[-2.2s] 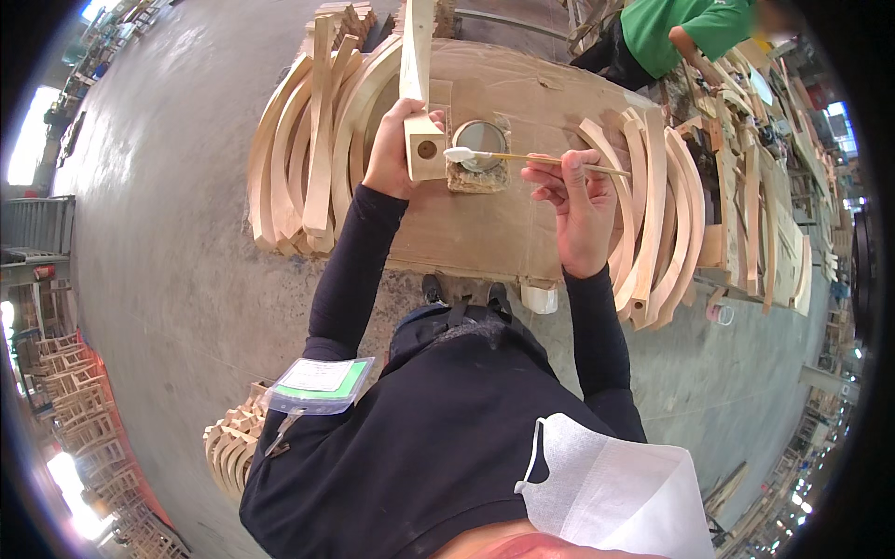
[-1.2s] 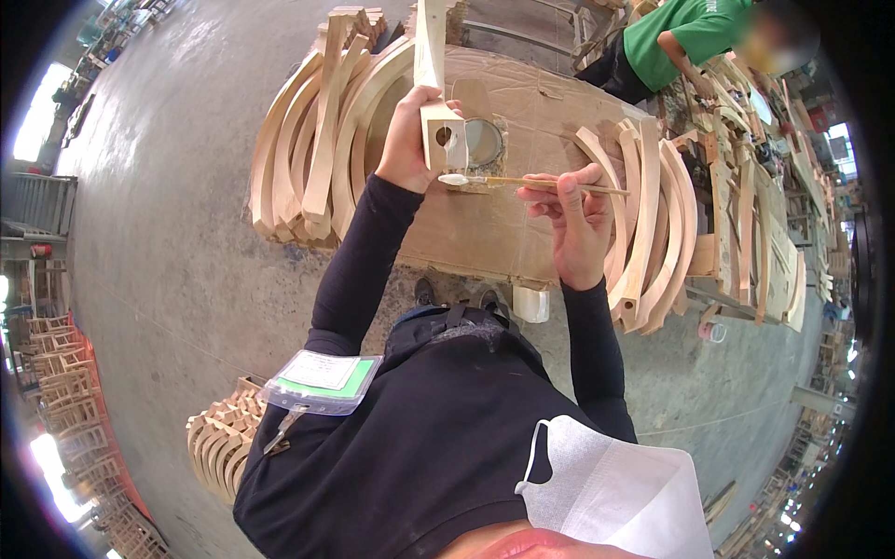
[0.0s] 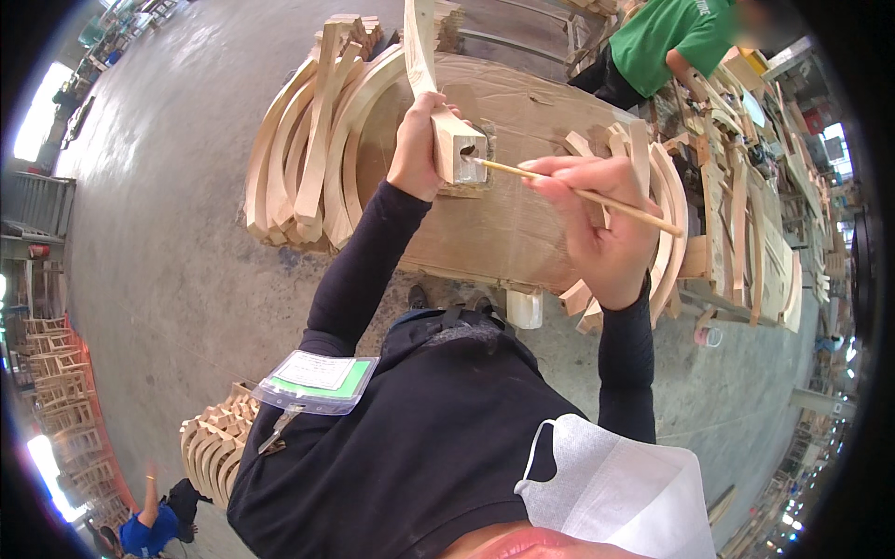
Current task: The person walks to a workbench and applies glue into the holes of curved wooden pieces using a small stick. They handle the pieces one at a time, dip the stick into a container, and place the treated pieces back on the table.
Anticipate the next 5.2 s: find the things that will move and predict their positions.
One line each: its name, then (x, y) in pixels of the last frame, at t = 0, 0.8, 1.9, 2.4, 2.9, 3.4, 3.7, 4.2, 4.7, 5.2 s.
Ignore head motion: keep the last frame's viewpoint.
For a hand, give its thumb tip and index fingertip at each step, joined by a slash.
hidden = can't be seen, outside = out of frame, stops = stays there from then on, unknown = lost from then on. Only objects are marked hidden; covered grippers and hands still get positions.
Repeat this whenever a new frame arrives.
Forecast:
thin wooden glue stick: (566, 189) (593, 159) (495, 182) (495, 195) (527, 184) (639, 249) (705, 381) (666, 445) (684, 421) (684, 265)
curved wooden piece with hole: (425, 84) (421, 76) (395, 38) (390, 37) (403, 37) (551, 19) (723, 152) (739, 221) (740, 233) (740, 233)
left hand: (439, 95)/(446, 102) (436, 74)/(450, 81) (412, 44)/(435, 49) (408, 47)/(433, 54) (422, 51)/(449, 56) (565, 49)/(566, 54) (725, 175)/(721, 181) (749, 250)/(730, 238) (759, 284)/(753, 282) (510, 24)/(509, 22)
right hand: (541, 179)/(561, 182) (556, 142)/(577, 153) (485, 190)/(511, 198) (493, 213)/(518, 233) (517, 191)/(535, 209) (631, 268)/(622, 279) (699, 384)/(688, 387) (659, 445)/(655, 445) (678, 421)/(673, 422) (682, 271)/(684, 271)

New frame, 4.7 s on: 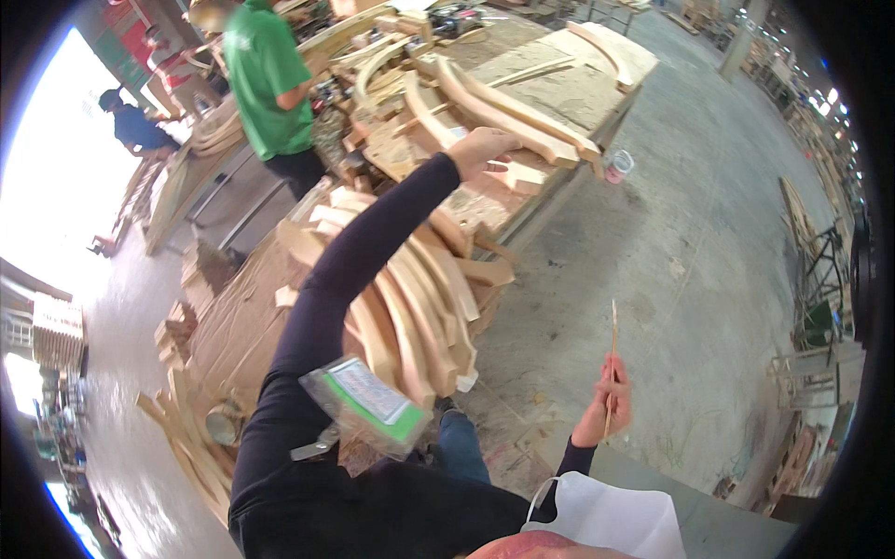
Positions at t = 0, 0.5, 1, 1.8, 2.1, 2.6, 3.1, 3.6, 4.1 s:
thin wooden glue stick: (613, 366) (356, 343) (245, 422) (246, 417) (252, 413) (253, 413) (257, 410) (256, 403) (226, 429)
curved wooden piece with hole: hidden hidden (212, 446) (220, 450) (179, 482) (193, 528) (246, 520) (269, 504) (275, 499)
left hand: (519, 142)/(521, 144) (139, 384)/(143, 368) (236, 469)/(228, 476) (190, 425)/(180, 427) (133, 454)/(137, 449) (162, 550)/(183, 526) (209, 526)/(229, 511) (235, 498)/(258, 495) (240, 491)/(263, 492)
right hand: (604, 374)/(597, 386) (363, 349)/(362, 349) (241, 422)/(245, 418) (241, 419)/(247, 417) (245, 416)/(253, 415) (249, 411)/(256, 408) (256, 408)/(261, 404) (255, 399)/(262, 394) (226, 424)/(235, 427)

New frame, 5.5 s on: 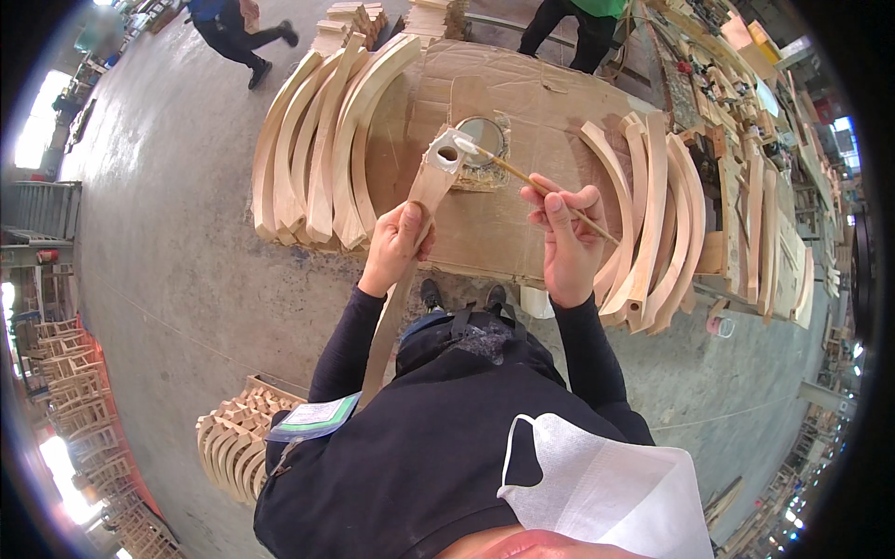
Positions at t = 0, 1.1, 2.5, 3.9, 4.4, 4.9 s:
thin wooden glue stick: (538, 187) (549, 173) (611, 145) (559, 198) (554, 192) (676, 243)
curved wooden piece with hole: (408, 249) (421, 242) (428, 230) (416, 243) (422, 236) (477, 209)
left hand: (411, 205)/(426, 232) (428, 215)/(441, 233) (447, 215)/(445, 216) (410, 193)/(435, 226) (419, 201)/(432, 231) (501, 165)/(497, 205)
right hand: (553, 199)/(563, 201) (571, 176)/(577, 195) (575, 136)/(610, 149) (572, 216)/(593, 218) (556, 209)/(576, 214) (669, 260)/(680, 276)

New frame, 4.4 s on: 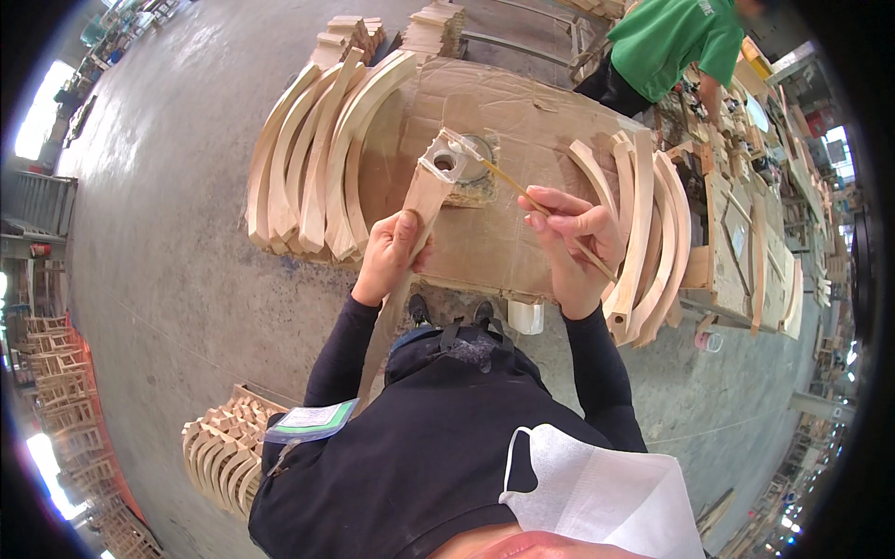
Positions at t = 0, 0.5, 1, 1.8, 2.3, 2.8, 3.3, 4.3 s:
thin wooden glue stick: (536, 205) (656, 254) (670, 266) (669, 267) (666, 279) (722, 356) (686, 463) (688, 442)
curved wooden piece with hole: (410, 249) (468, 223) (532, 237) (533, 235) (538, 236) (609, 201) (764, 254) (731, 252)
left hand: (407, 214)/(419, 244) (486, 181)/(482, 220) (554, 209)/(539, 240) (557, 207)/(540, 237) (560, 213)/(541, 241) (653, 188)/(617, 213) (758, 293)/(769, 304) (733, 349)/(754, 339)
right hand: (537, 222)/(556, 226) (649, 271)/(660, 286) (665, 285)/(676, 296) (663, 283)/(671, 303) (657, 288)/(663, 308) (719, 349)/(707, 364) (681, 463)/(675, 464) (684, 444)/(680, 446)

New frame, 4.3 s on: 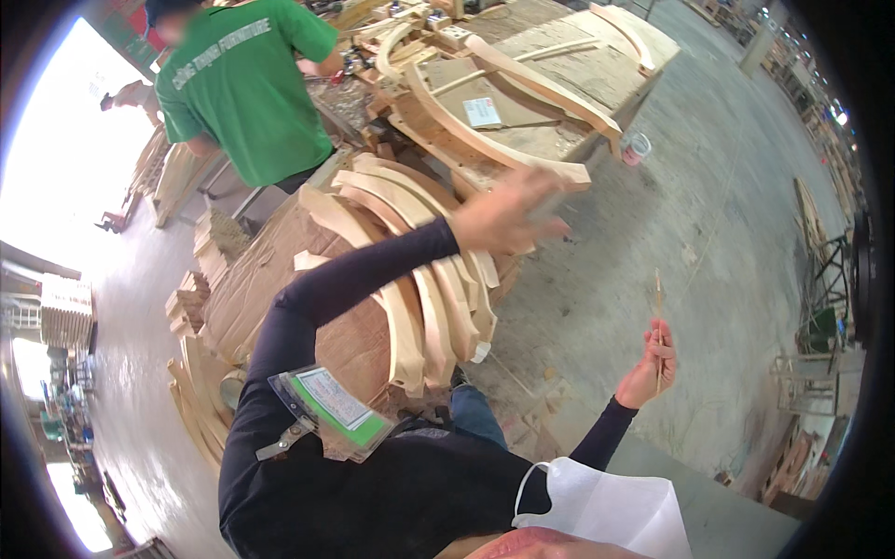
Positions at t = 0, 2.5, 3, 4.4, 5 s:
thin wooden glue stick: (659, 333) (355, 326) (330, 324) (269, 387) (260, 375)
left hand: (561, 233)/(578, 183) outside (277, 529)/(285, 526) (232, 433)/(235, 434) (229, 424)/(236, 408)
right hand: (657, 338)/(651, 348) (349, 327)/(350, 331) (335, 329)/(343, 322) (270, 389)/(270, 383) (255, 380)/(257, 378)

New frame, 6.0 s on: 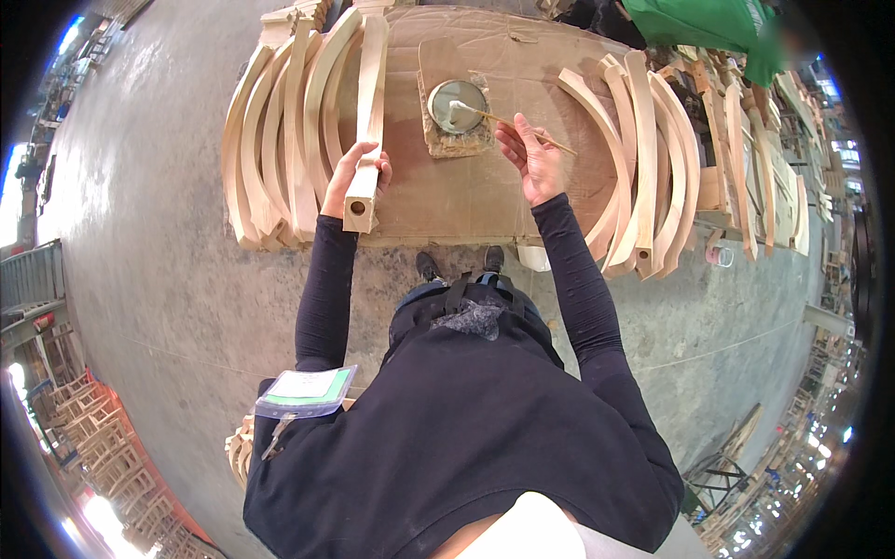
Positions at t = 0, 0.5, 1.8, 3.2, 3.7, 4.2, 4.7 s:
thin wooden glue stick: (513, 127) (518, 126) (559, 156) (599, 161) (660, 219) (668, 221) (693, 201)
curved wooden piece with hole: (371, 123) (371, 119) (399, 72) (414, 68) (404, 66) (405, 64) (400, 58)
left hand: (372, 143)/(381, 150) (374, 141)/(379, 148) (428, 88)/(432, 96) (462, 87)/(462, 95) (454, 84)/(455, 91) (449, 73)/(452, 77) (440, 60)/(440, 64)
right hand: (518, 122)/(517, 124) (519, 121)/(521, 124) (577, 157)/(579, 155) (622, 146)/(618, 165) (639, 205)/(660, 206) (613, 212)/(639, 208) (640, 180)/(669, 191)

